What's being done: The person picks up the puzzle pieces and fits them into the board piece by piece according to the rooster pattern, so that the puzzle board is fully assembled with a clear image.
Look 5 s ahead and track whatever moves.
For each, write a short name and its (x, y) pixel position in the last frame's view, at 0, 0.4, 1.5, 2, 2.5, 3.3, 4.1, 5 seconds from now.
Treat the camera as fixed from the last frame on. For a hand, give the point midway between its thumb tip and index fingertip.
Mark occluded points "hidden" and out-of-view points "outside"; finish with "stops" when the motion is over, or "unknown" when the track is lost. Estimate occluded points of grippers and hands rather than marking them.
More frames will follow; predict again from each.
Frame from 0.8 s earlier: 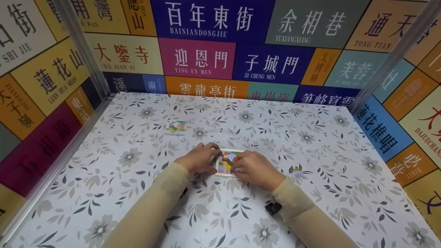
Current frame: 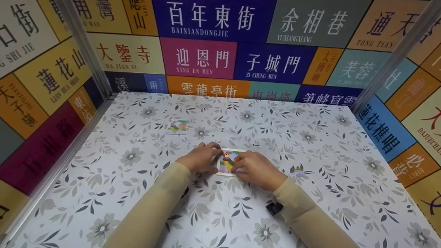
right hand: (238, 170) (248, 168) (267, 168) (272, 168) (282, 166) (297, 166) (305, 170) (297, 171)

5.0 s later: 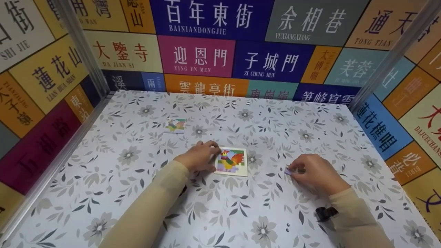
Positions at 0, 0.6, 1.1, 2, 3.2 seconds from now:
purple and green puzzle piece: (291, 171) (283, 170) (272, 168) (257, 165) (243, 167)
right hand: (295, 170) (285, 169) (275, 165) (258, 164) (244, 168)

